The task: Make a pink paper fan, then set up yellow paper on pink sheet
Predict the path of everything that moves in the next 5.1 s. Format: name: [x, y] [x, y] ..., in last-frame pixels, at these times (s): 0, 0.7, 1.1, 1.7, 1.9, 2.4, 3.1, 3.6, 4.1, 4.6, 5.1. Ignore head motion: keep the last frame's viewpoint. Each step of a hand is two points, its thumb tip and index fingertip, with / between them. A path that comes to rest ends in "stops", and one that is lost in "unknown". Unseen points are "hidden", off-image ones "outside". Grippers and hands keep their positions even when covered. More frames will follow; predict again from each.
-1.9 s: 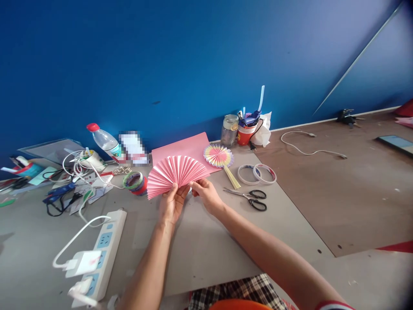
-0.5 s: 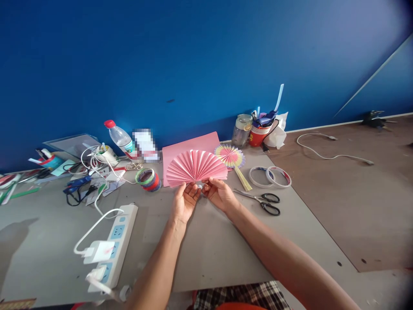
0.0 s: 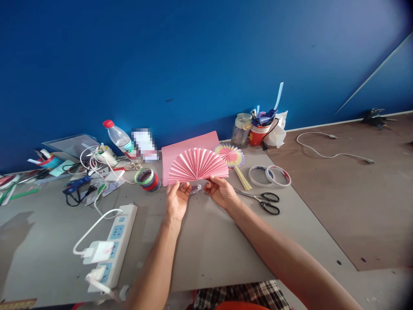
pink pleated paper fan: [197, 164] [201, 169] [198, 172] [198, 170] [198, 170] [198, 171] [197, 171] [199, 172] [195, 171] [198, 173] [197, 175]
left hand: [180, 181]/[179, 182] [183, 184]/[180, 183] [182, 184]/[178, 185] [185, 185]/[186, 174] [185, 186]/[187, 178] [185, 187]/[187, 188] [187, 190]/[190, 189] [191, 191]/[193, 192] [188, 191]/[191, 190] stops
right hand: [211, 176]/[213, 178] [215, 177]/[215, 175] [217, 180]/[214, 176] [217, 178]/[215, 180] [216, 178]/[214, 180] [217, 177]/[215, 179] [207, 183]/[207, 181] [208, 179]/[210, 179] [211, 180]/[208, 174] [209, 178]/[209, 181] [207, 182]/[205, 180]

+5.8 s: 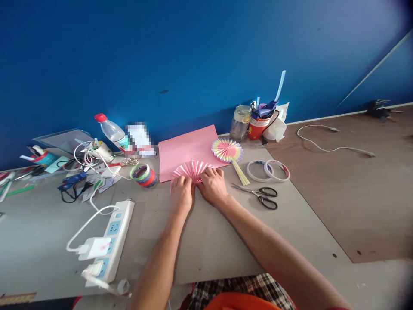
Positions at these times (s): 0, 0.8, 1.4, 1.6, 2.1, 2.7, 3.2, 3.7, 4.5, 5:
pink pleated paper fan: [193, 170] [193, 169] [191, 168] [191, 169] [192, 170] [193, 170] [197, 168] [200, 162] [203, 160] [209, 156]
left hand: [192, 184]/[192, 185] [192, 183]/[190, 185] [190, 182]/[189, 184] [189, 182]/[189, 184] [183, 185]/[182, 186] [187, 181]/[187, 184] [183, 180]/[184, 182] [188, 181]/[191, 183] [181, 174]/[178, 176] [184, 175]/[182, 174]
right hand: [198, 182]/[201, 180] [200, 181]/[203, 179] [205, 177]/[203, 171] [207, 176]/[206, 176] [205, 175]/[207, 176] [203, 173]/[203, 175] [204, 179]/[199, 175] [200, 174]/[199, 177] [203, 172]/[205, 175] [209, 166]/[213, 170]

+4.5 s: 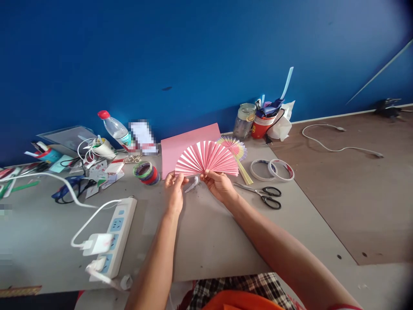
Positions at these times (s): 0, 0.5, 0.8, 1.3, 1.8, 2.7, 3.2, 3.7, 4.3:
pink pleated paper fan: [206, 158] [213, 154] [212, 154] [211, 155] [210, 155] [209, 156] [210, 156] [201, 160] [193, 159]
left hand: [184, 172]/[181, 174] [187, 173]/[184, 173] [190, 175]/[187, 177] [198, 184]/[194, 179] [190, 175]/[189, 177] [200, 180]/[198, 179] [205, 183]/[203, 179] [200, 183]/[199, 182] [191, 178]/[189, 179]
right hand: [206, 170]/[208, 173] [212, 164]/[216, 168] [212, 164]/[215, 167] [211, 165]/[214, 167] [210, 166]/[213, 168] [208, 167]/[210, 168] [209, 167]/[213, 168] [214, 163]/[216, 166] [215, 166]/[220, 168]

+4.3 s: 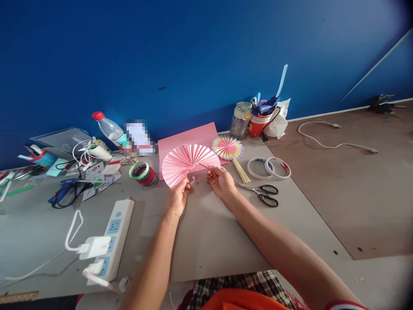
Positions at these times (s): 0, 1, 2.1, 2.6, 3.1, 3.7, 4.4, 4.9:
pink pleated paper fan: [190, 159] [189, 162] [190, 165] [192, 162] [192, 169] stops
left hand: [188, 178]/[186, 180] [188, 181]/[186, 179] [194, 189]/[197, 181] [182, 180]/[173, 168] [193, 183]/[196, 185] [192, 183]/[192, 184] [192, 182]/[192, 185] [193, 185]/[193, 187]
right hand: [212, 165]/[217, 168] [214, 169]/[219, 158] [204, 171]/[203, 172] [203, 174]/[201, 178] [197, 183]/[197, 182] [198, 181]/[199, 182] stops

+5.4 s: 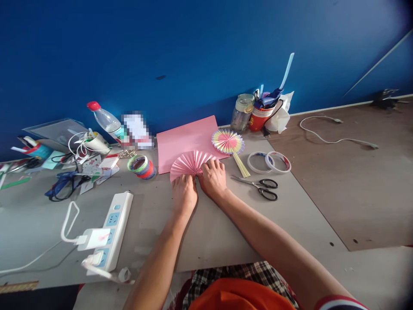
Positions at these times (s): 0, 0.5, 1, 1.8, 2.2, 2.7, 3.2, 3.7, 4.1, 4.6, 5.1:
left hand: [193, 180]/[194, 180] [195, 184]/[196, 178] [192, 182]/[196, 177] [196, 184]/[197, 182] [195, 184]/[197, 177] [195, 183]/[198, 179] [195, 181]/[197, 177] [192, 179]/[195, 176] [192, 178]/[195, 170] stops
right hand: [201, 172]/[203, 170] [201, 171]/[204, 171] [204, 177]/[202, 175] [209, 181]/[207, 180] [208, 179]/[207, 179] [209, 181]/[210, 181] [207, 179]/[207, 180] [203, 179]/[204, 180] [201, 174]/[201, 173] [200, 176]/[201, 176] [203, 177]/[204, 177]

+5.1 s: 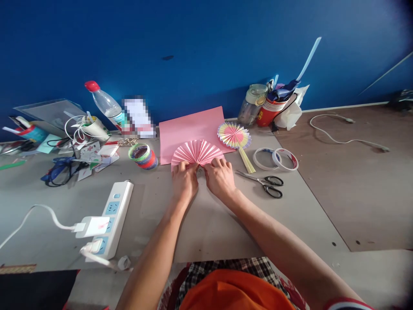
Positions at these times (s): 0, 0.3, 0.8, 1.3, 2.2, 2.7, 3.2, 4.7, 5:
left hand: [193, 172]/[199, 164] [195, 171]/[198, 163] [195, 171]/[199, 163] [194, 171]/[199, 163] [196, 171]/[199, 163] [186, 176]/[190, 171] [186, 175]/[188, 174] [191, 175]/[192, 177] [192, 175]/[192, 177]
right hand: [207, 170]/[207, 170] [212, 172]/[212, 172] [211, 173]/[211, 172] [214, 172]/[215, 172] [204, 179]/[203, 179] [204, 182]/[202, 181] [202, 179]/[202, 178] stops

